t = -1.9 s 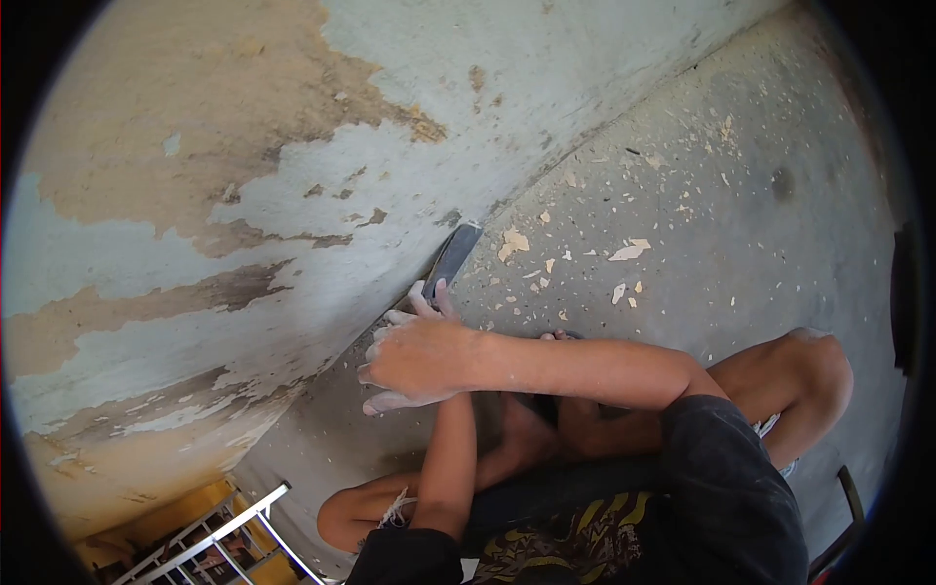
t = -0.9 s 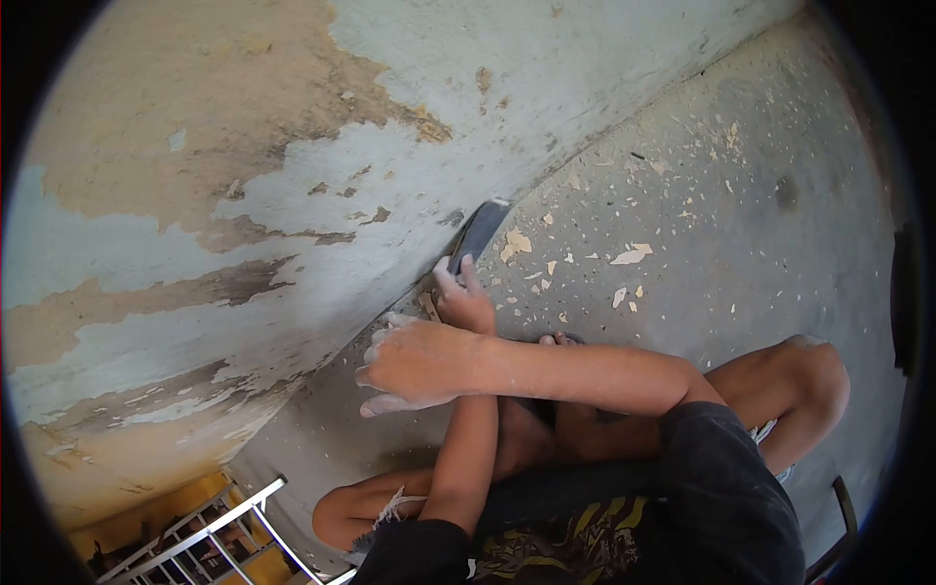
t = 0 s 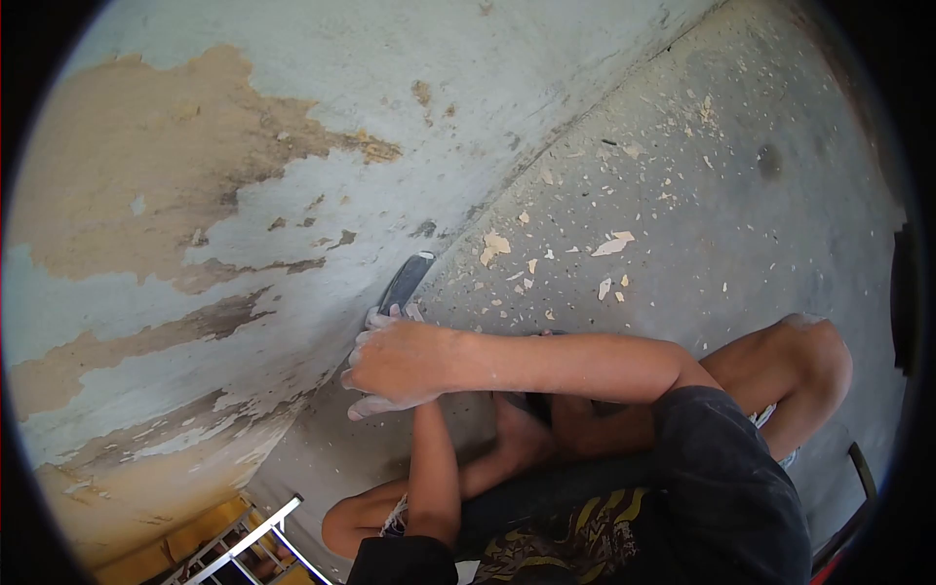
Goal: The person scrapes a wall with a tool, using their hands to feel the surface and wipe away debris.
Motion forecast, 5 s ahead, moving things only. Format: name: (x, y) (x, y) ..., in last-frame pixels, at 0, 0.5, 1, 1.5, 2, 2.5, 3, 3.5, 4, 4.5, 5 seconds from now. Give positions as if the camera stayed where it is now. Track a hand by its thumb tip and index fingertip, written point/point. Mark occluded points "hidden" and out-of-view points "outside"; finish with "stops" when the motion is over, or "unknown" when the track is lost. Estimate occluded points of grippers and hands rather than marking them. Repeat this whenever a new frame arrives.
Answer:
folded dark gray sandpaper: (405, 285) (407, 284) (433, 258) (466, 227) (406, 288) (373, 334) (370, 326) (374, 321) (376, 319) (367, 328) (364, 333)
left hand: (411, 289)/(394, 292) (412, 286)/(396, 289) (423, 276)/(406, 279) (448, 253)/(428, 252) (411, 300)/(394, 300) (368, 340)/(351, 342) (363, 342)/(345, 343) (360, 341)/(343, 341) (358, 342)/(341, 340) (350, 352)/(335, 352) (352, 354)/(337, 353)
right hand: (362, 415)/(373, 381) (359, 417)/(366, 381) (364, 430)/(368, 394) (360, 436)/(364, 403) (363, 438)/(366, 408) (306, 382)/(277, 335) (314, 270)/(250, 130) (322, 275)/(258, 126) (320, 280)/(248, 132) unknown

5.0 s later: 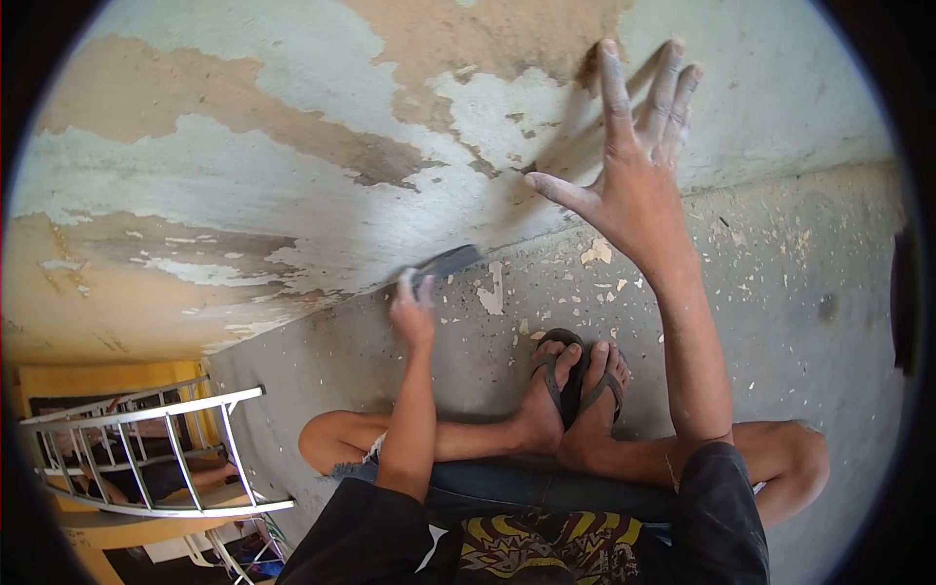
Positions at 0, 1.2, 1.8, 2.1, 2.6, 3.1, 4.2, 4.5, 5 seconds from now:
folded dark gray sandpaper: (445, 265) (441, 262) (474, 261) (436, 265) (483, 256) (510, 247) (502, 251) (435, 283) (485, 274)
left hand: (424, 278)/(408, 271) (428, 274)/(413, 268) (447, 275)/(431, 265) (424, 275)/(408, 269) (459, 270)/(443, 264) (481, 263)/(463, 256) (478, 267)/(461, 261) (424, 298)/(418, 298) (477, 310)/(487, 305)

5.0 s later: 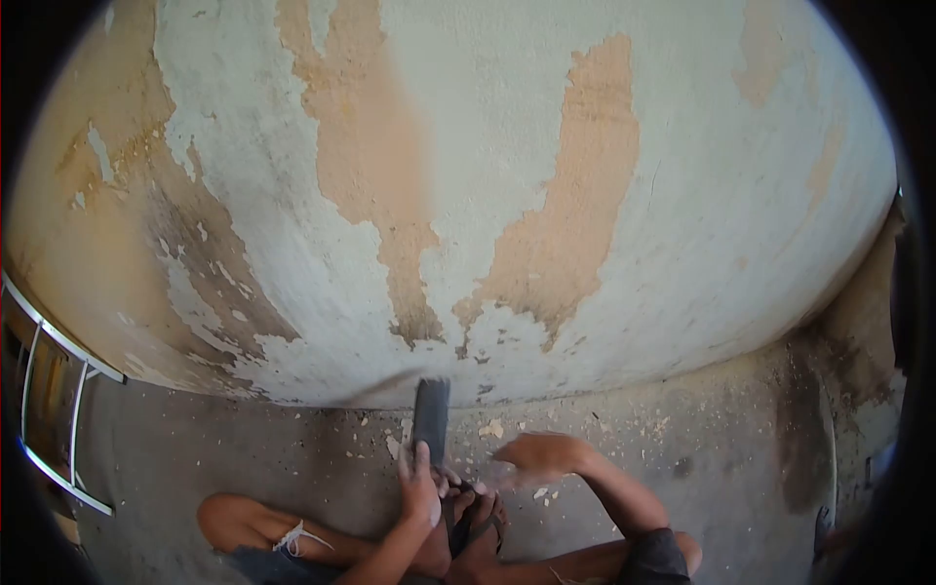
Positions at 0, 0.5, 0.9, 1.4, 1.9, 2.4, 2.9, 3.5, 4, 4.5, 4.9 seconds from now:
folded dark gray sandpaper: (430, 421) (367, 381) (474, 387) (455, 318) (466, 328) (466, 225) (447, 75) (431, 246) (475, 200) (509, 152) (515, 161)
left hand: (421, 444)/(423, 444) (375, 403)/(371, 401) (379, 361)/(359, 343) (342, 283)/(307, 223) (344, 272)/(316, 210) (264, 28)/outside unknown
right hand: (479, 482)/(491, 456) (393, 404)/(395, 383) (474, 404)/(475, 387) (455, 352)/(456, 338) (471, 342)/(467, 336) (469, 277)/(463, 278) (454, 155)/(451, 172) (434, 267)/(436, 267) (476, 237)/(471, 240) (509, 223)/(493, 231) (523, 225)/(509, 231)

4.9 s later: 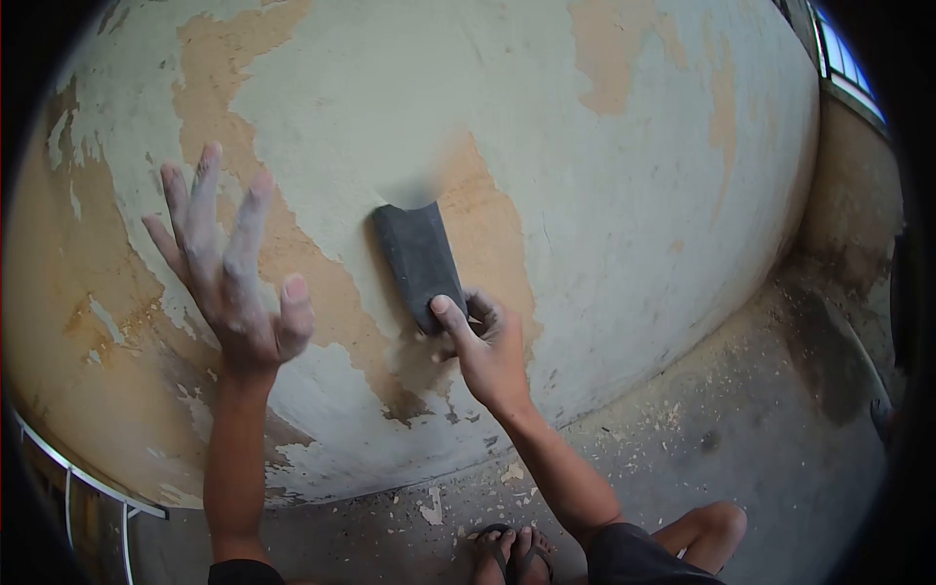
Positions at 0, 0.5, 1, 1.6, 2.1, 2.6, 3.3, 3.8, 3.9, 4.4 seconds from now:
folded dark gray sandpaper: (421, 265) (459, 311) (491, 370) (498, 300) (487, 376) (480, 401) (444, 428) (440, 450) (413, 427) (404, 426)
left hand: (284, 274)/(246, 175) (367, 364)/(338, 303) (466, 279)/(481, 212) (409, 275)/(430, 208) (376, 226)/(409, 164) (384, 227)/(408, 166) (285, 412)/(238, 353) (330, 426)/(297, 397) (332, 426)/(298, 398) (338, 423)/(304, 394)
right hand: (440, 314)/(437, 318) (474, 349)/(470, 345) (496, 384)/(494, 379) (514, 348)/(510, 343) (496, 385)/(492, 383) (482, 409)/(481, 405) (458, 439)/(458, 435) (439, 460)/(441, 455) (426, 443)/(428, 437) (410, 446)/(411, 443)

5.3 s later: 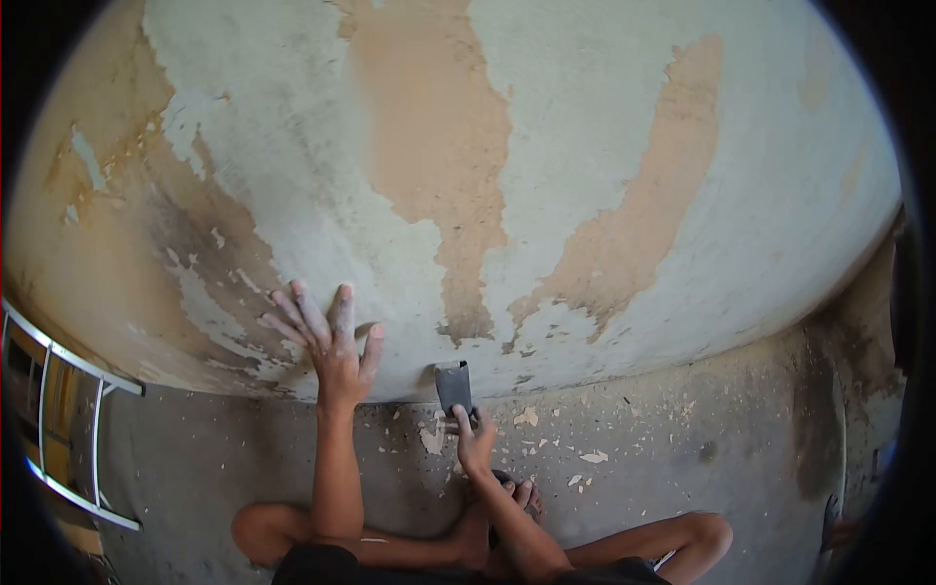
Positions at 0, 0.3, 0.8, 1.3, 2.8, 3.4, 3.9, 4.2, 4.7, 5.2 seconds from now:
folded dark gray sandpaper: (455, 390) (453, 360) (469, 397) (468, 389) (489, 387) (498, 325) (524, 356) (542, 325) (554, 366) (559, 362)
right hand: (459, 399)/(458, 396) (460, 381)/(461, 372) (470, 407)/(469, 405) (467, 402)/(468, 394) (490, 394)/(490, 385) (513, 359)/(510, 348) (532, 377)/(531, 365) (556, 359)/(550, 350) (560, 377)/(557, 369) (565, 375)/(560, 371)

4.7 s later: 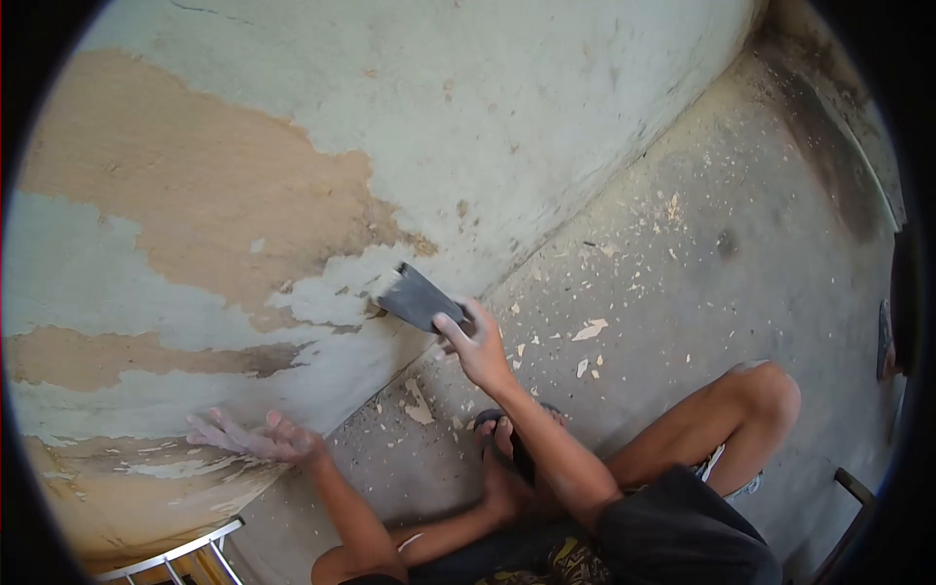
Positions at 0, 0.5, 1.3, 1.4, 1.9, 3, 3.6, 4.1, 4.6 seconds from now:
folded dark gray sandpaper: (421, 301) (426, 292) (389, 269) (394, 268) (421, 291) (313, 236) (323, 266) (201, 331) (310, 331)
left hand: (271, 419)/(210, 409) (277, 398)/(215, 391) (280, 379)/(208, 379) (278, 378)/(207, 378) (273, 398)/(210, 386) outside/(376, 583) unknown
right hand: (431, 313)/(435, 298) (438, 305)/(444, 295) (419, 292)/(422, 276) (423, 290)/(426, 276) (425, 300)/(429, 294) (339, 295)/(348, 280) (331, 309)/(343, 287) (230, 379)/(247, 351) (331, 364)/(345, 346)

